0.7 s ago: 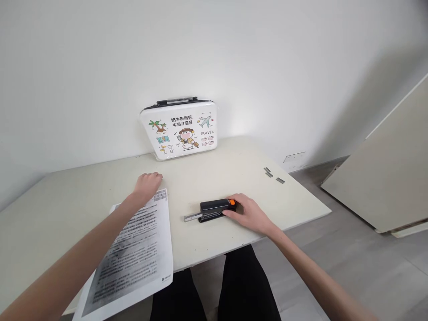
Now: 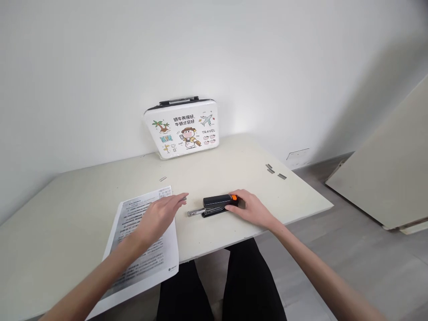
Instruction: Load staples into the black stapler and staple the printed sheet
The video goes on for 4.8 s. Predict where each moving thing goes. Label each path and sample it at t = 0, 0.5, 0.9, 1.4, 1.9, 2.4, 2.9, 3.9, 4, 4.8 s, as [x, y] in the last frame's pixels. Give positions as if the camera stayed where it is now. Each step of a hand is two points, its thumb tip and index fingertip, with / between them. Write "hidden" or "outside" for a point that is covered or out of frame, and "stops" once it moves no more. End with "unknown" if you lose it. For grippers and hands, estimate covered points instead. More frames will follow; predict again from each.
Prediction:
printed paper sheet: [140, 243] [140, 243] [140, 243] [140, 243] [140, 243] [140, 243] [140, 243] [155, 257] [156, 260] [165, 266]
strip of staples: [172, 185] [183, 205] [187, 210] [193, 211] [196, 212] [199, 216] hidden hidden hidden hidden
left hand: [183, 203]/[188, 197] [187, 206]/[191, 205] [189, 212]/[191, 208] [196, 213]/[198, 212] [198, 215]/[201, 211] [193, 221]/[196, 221] [208, 211]/[203, 213] [170, 199]/[167, 197] [173, 200]/[171, 198] [178, 203]/[179, 206]

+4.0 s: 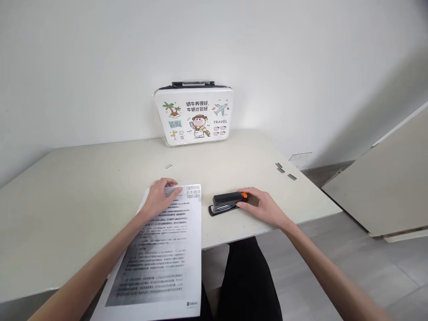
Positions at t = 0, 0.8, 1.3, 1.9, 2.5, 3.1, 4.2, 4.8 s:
black stapler with orange button: [228, 202] [228, 202] [229, 202] [221, 205] [213, 206] [213, 208] stops
printed paper sheet: [160, 247] [171, 255] [183, 257] [183, 260] [185, 255] [187, 259] stops
left hand: [180, 188]/[176, 185] [185, 192]/[185, 195] [191, 194]/[191, 198] [205, 235]/[215, 219] stops
right hand: [238, 204]/[237, 195] [238, 204]/[236, 195] [238, 204]/[236, 195] [213, 183]/[211, 188] [203, 190]/[205, 196] [203, 193]/[204, 197] stops

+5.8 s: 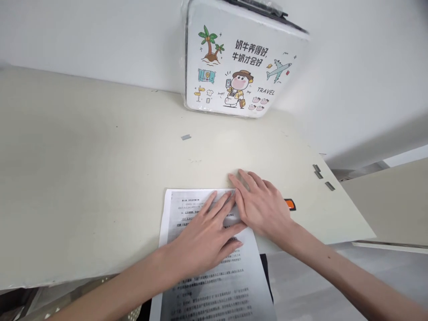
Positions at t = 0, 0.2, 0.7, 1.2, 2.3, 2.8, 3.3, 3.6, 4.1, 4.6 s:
black stapler with orange button: [288, 204] [291, 205] [278, 209] [353, 196] [351, 191] [255, 154] [237, 153] [237, 153] [237, 154] [243, 151]
printed paper sheet: [209, 264] [209, 263] [201, 262] [224, 226] [302, 176] [295, 182] stops
left hand: [243, 245]/[251, 224] [243, 243]/[253, 223] [238, 239]/[248, 218] [259, 197]/[264, 187] [296, 148]/[289, 150] [213, 132]/[212, 140] [208, 133]/[209, 142] [194, 124]/[198, 132] [200, 124]/[202, 134] [200, 138]/[216, 142]
right hand: [239, 191]/[231, 176] [238, 190]/[231, 176] [275, 212]/[268, 201] [349, 196]/[325, 191] [338, 198]/[334, 190] [249, 158]/[248, 153] [254, 146]/[241, 147] [255, 147]/[243, 144] [237, 163]/[237, 156] [250, 161]/[239, 163]

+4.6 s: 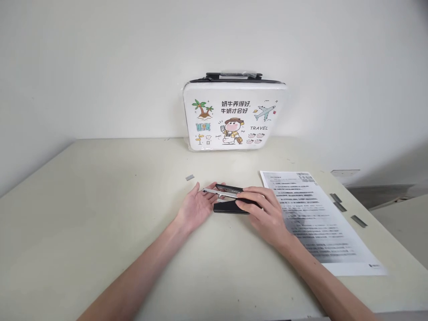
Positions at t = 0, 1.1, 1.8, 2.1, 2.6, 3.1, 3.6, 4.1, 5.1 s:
black stapler with orange button: [233, 200] [246, 187] [242, 188] [217, 179] [183, 168] stops
printed paper sheet: [314, 219] [314, 219] [314, 219] [314, 219] [314, 219] [314, 219] [314, 219] [314, 219] [256, 244]
strip of staples: hidden [203, 194] hidden hidden hidden [205, 204] [286, 202] [366, 200] [352, 205]
left hand: [203, 181]/[217, 184] [215, 191]/[211, 173] [233, 207]/[232, 213] [228, 206]/[222, 213] [217, 199]/[214, 206] [197, 186]/[209, 188] [202, 186]/[218, 184] [209, 186]/[220, 185] [249, 232]/[250, 221]
right hand: [247, 204]/[234, 208] [253, 193]/[252, 190] [243, 193]/[249, 188] [217, 182]/[224, 179] [186, 172]/[191, 165] [211, 174]/[211, 172] [214, 205]/[214, 202] [356, 197]/[353, 198] [261, 278]/[252, 247]

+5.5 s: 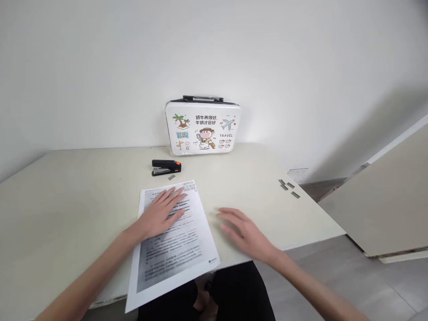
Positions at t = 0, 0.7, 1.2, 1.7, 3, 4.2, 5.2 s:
black stapler with orange button: [167, 167] [167, 167] [167, 167] [167, 167] [171, 162] [213, 191] [212, 192]
printed paper sheet: [171, 238] [158, 233] [158, 233] [158, 233] [158, 233] [158, 233] [149, 232]
left hand: [185, 212]/[186, 199] [137, 174]/[139, 178] [141, 177]/[143, 183] [136, 180]/[139, 186] [170, 165]/[167, 161] [205, 198]/[199, 196] [182, 217]/[181, 197]
right hand: [224, 228]/[215, 217] [216, 178]/[216, 185] [210, 176]/[211, 182] [210, 178]/[210, 184] [213, 175]/[211, 180] [219, 174]/[213, 178] [210, 196]/[212, 192]

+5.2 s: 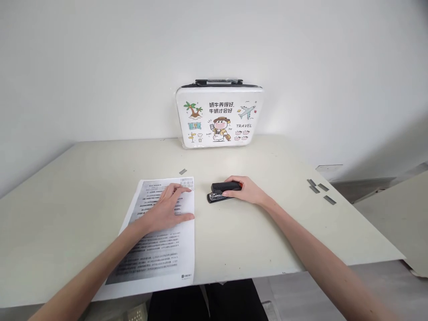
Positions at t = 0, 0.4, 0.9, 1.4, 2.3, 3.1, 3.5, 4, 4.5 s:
strip of staples: [183, 171] [183, 171] [183, 171] [183, 171] [183, 171] [183, 171] [179, 167] [190, 175] [196, 187]
left hand: [192, 215]/[191, 193] [191, 207]/[190, 187] [216, 197]/[210, 195] [217, 195]/[208, 197] [206, 199]/[202, 199] [183, 172]/[180, 169] [181, 168]/[180, 169] [192, 178]/[196, 182] [200, 188]/[202, 186]
right hand: [222, 195]/[225, 189] [223, 194]/[225, 190] [236, 171]/[231, 173] [235, 169]/[229, 175] [225, 195]/[225, 189] stops

